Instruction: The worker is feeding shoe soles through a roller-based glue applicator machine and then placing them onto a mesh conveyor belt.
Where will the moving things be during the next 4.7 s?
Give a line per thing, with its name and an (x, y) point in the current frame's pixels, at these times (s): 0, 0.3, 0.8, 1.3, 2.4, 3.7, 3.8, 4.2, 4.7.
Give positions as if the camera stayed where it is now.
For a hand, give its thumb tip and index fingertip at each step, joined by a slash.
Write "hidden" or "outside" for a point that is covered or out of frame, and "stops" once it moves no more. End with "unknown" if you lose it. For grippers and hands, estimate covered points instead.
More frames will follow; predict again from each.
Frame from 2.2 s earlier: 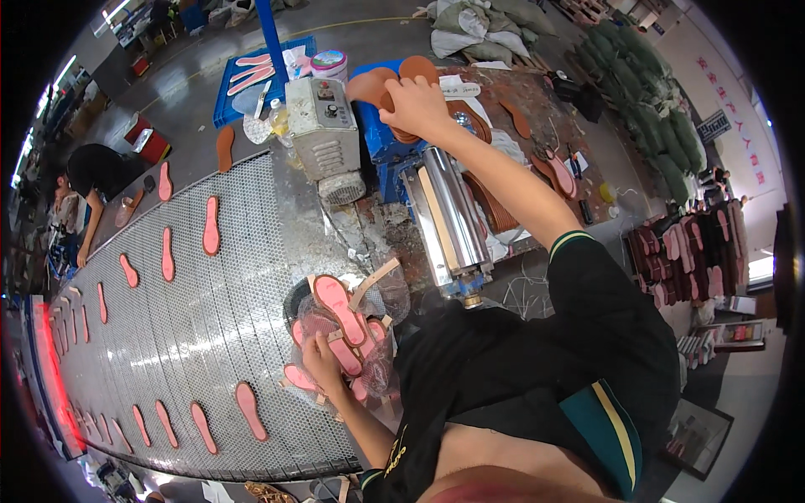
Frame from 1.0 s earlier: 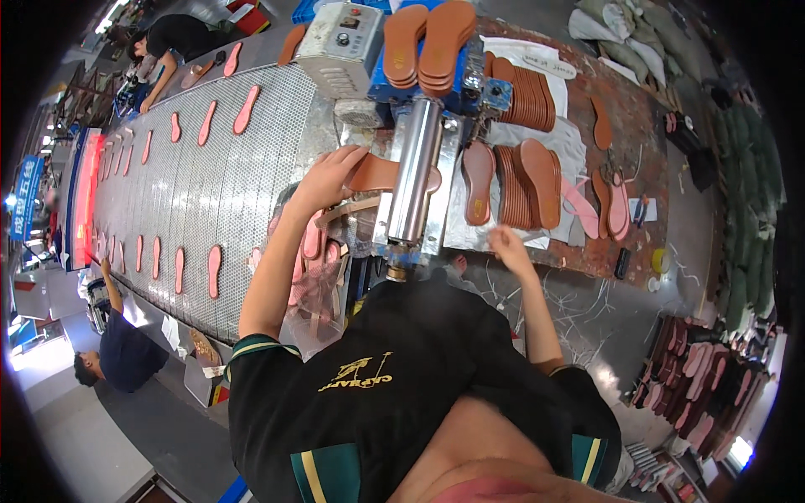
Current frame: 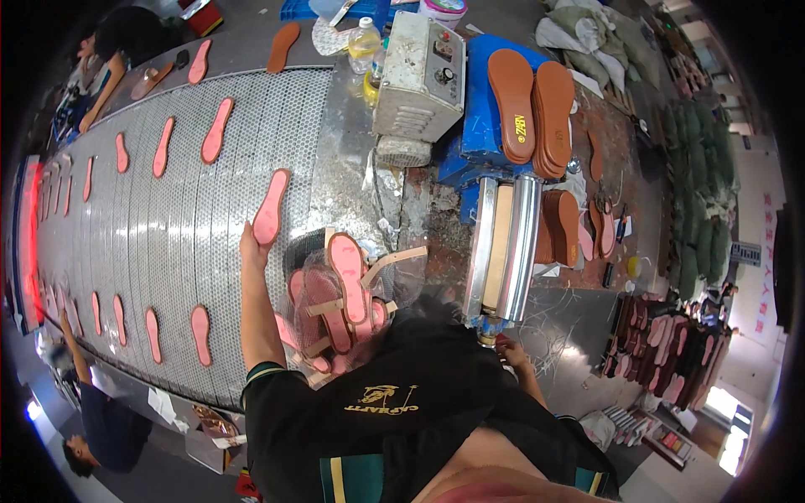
brown sole with pink underside: (270, 207) (279, 129) stops
brown sole with pink underside: (567, 226) (567, 226) (568, 221) (567, 236) (363, 234) (224, 350) stops
brown sole with pink underside: (555, 113) (555, 113) (555, 113) (555, 113) (555, 113) (556, 105) (553, 102) (582, 190) (521, 251)
left hand: (247, 222)/(261, 216) (264, 161)/(268, 165) (355, 242)/(355, 242) (435, 251)/(441, 228) (379, 264)/(361, 227) (352, 279)/(356, 272) (373, 279)/(378, 271) (399, 271)/(408, 265) (469, 273)/(483, 223)
right hand: (498, 347)/(496, 343) (513, 347)/(511, 345) (563, 247)/(577, 238) (575, 254)/(584, 233) (501, 308)/(497, 306) (542, 143)/(565, 124) (542, 141)/(566, 124) (617, 225)/(621, 217) (548, 255)/(552, 239)

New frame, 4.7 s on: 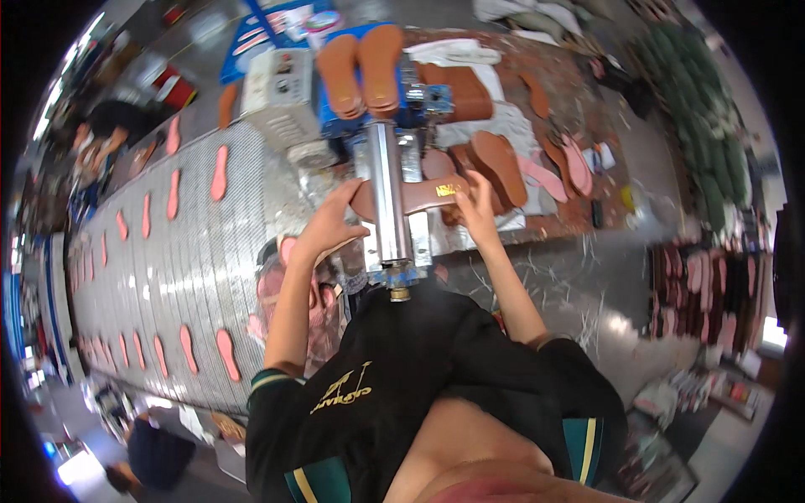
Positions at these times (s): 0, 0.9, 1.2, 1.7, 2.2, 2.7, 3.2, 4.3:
brown sole with pink underside: (410, 196) (240, 244) (240, 254) (256, 166) (238, 169) stops
brown sole with pink underside: (501, 166) (501, 166) (501, 166) (501, 166) (498, 162) (497, 156) (408, 194) (264, 320)
left hand: (362, 232)/(356, 183) (233, 257)/(244, 250) (230, 273)/(239, 272) (250, 185)/(256, 185) (269, 222)/(276, 230) (325, 256)/(336, 275) (360, 230)/(356, 183) (258, 333)/(255, 323)
right hand: (460, 194)/(465, 178) (476, 287)/(474, 289) (476, 306)/(474, 308) (473, 324)/(472, 322) (514, 201)/(527, 189) (510, 188)/(523, 165) (449, 215)/(452, 174) (464, 275)/(462, 276)

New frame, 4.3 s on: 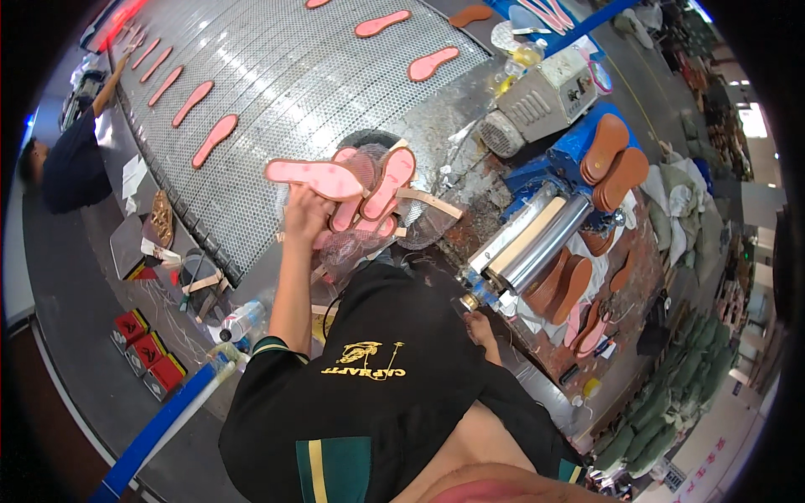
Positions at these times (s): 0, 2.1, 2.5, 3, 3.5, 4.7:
brown sole with pink underside: (314, 177) (251, 152) stops
brown sole with pink underside: (623, 177) (547, 274) (530, 238) (463, 145) (369, 112) (440, 91)
left hand: (310, 185)/(316, 175) (465, 213)/(478, 195) (496, 224)/(535, 199) (415, 161)/(439, 134) (345, 100)/(349, 107) (416, 96)/(411, 97)
right hand: (465, 317)/(463, 316) (576, 309)/(582, 299) (524, 293)/(518, 290) (466, 332)/(462, 338) (457, 353)/(455, 351) (463, 360)/(457, 362)

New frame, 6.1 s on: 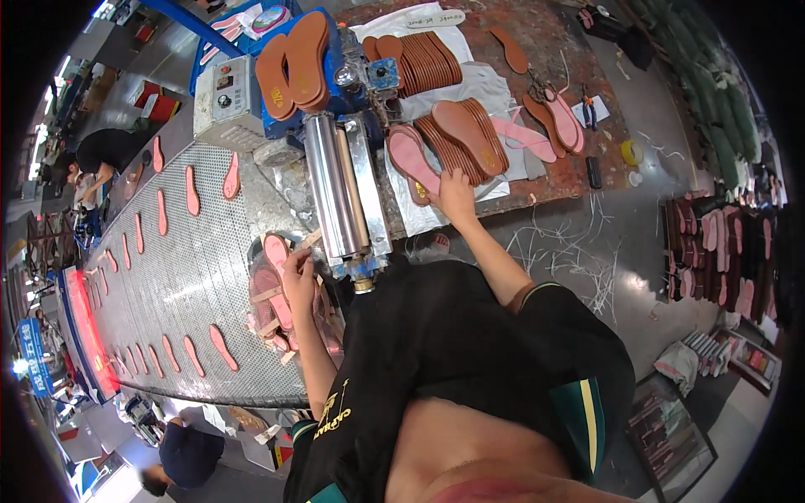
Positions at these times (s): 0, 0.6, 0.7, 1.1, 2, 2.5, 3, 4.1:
brown sole with pink underside: (231, 176) (231, 176) (231, 176) (231, 176) (231, 176) (231, 176) (216, 179) (196, 182)
brown sole with pink underside: (414, 162) (419, 163) (387, 177) (319, 194) (243, 339) (238, 363) (218, 347) (218, 347)
left hand: (309, 259)/(307, 252) (304, 229)/(298, 209) (310, 221)/(301, 190) (314, 219)/(299, 177) (257, 336)/(252, 323) (248, 339)/(250, 336) (233, 194)/(216, 185) (218, 185)/(207, 194)
right hand: (434, 195)/(446, 179) (472, 171)/(475, 166) (443, 172)/(439, 166) (425, 199)/(423, 184) (465, 245)/(459, 246) (464, 255)/(456, 257) (500, 328)/(495, 326) (500, 336)/(498, 333)

